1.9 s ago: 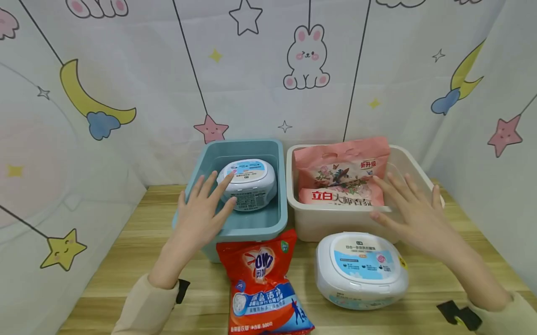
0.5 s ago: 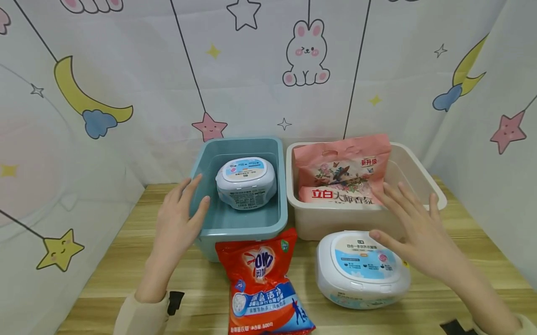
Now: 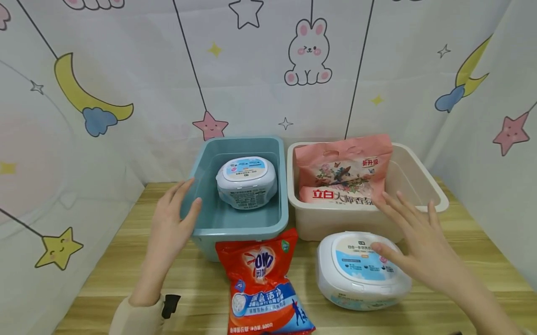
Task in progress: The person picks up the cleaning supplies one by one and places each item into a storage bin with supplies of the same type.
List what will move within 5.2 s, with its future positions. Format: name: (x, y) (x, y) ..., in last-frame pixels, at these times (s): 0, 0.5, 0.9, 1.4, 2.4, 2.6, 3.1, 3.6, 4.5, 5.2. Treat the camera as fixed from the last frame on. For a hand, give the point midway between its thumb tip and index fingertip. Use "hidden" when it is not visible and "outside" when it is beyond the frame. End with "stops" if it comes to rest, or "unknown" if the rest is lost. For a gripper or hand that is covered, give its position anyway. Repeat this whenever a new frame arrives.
left hand: (195, 188) (186, 190) (182, 191) (177, 195) (175, 204) stops
right hand: (366, 222) (367, 232) (366, 238) (365, 244) (364, 254) (363, 256) (360, 262) (358, 265) (355, 267) (349, 269)

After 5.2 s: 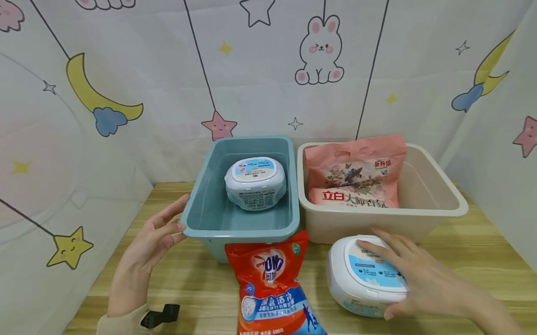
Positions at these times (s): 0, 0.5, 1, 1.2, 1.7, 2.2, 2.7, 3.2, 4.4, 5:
white laundry pod tub with blue label: (375, 274) (375, 274) (377, 276) (377, 275) (379, 275) (377, 271) (375, 266) (370, 262) (362, 252) (354, 242)
right hand: (362, 274) (360, 273) (360, 273) (361, 272) (362, 271) (361, 267) (358, 261) (354, 258) (347, 250) (340, 239)

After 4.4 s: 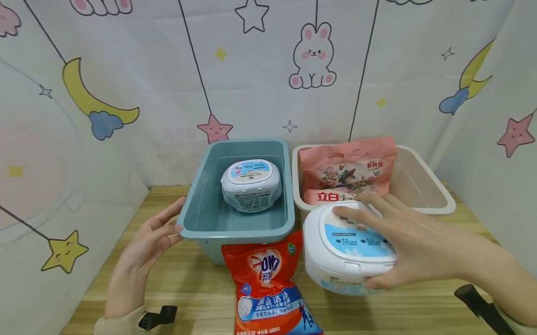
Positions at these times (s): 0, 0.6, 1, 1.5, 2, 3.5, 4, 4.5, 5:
white laundry pod tub with blue label: (355, 248) (347, 238) (339, 228) (328, 216) (326, 205) (278, 182) (269, 175) (255, 177) (246, 183)
right hand: (341, 246) (334, 235) (327, 226) (316, 215) (315, 205) (263, 175) (252, 167) (239, 167) (229, 173)

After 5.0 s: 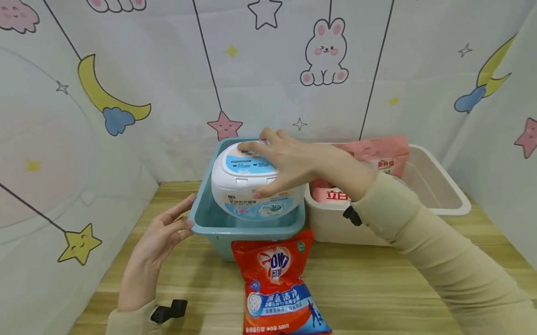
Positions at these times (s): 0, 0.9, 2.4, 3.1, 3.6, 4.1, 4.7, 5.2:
white laundry pod tub with blue label: (258, 181) (255, 190) (253, 199) (251, 205) (253, 208) stops
right hand: (242, 171) (240, 181) (237, 193) (233, 202) (236, 207) (238, 209) stops

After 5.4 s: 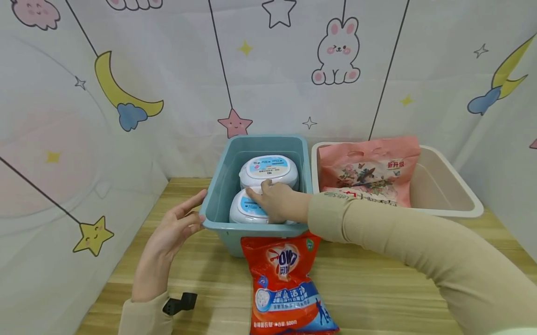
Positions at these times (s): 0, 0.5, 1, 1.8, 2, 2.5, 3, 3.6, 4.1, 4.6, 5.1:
left hand: (204, 202) (204, 202) (204, 203) (204, 201) (203, 200) (200, 193) (200, 191) (207, 189) (217, 192) (225, 196) (238, 207)
right hand: (251, 205) (252, 206) (251, 203) (259, 197) (261, 196) (264, 194) (270, 193) (288, 193) (306, 194) (327, 201) (344, 206)

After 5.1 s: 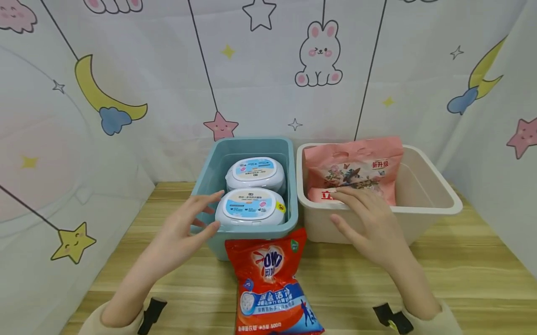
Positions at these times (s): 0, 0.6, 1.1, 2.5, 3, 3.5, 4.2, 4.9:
left hand: (220, 209) (234, 222) (244, 226) (274, 262) (282, 277) (284, 291) (287, 310) (293, 319)
right hand: (326, 205) (342, 206) (355, 203) (389, 203) (394, 204) (398, 206) (397, 210) (397, 211)

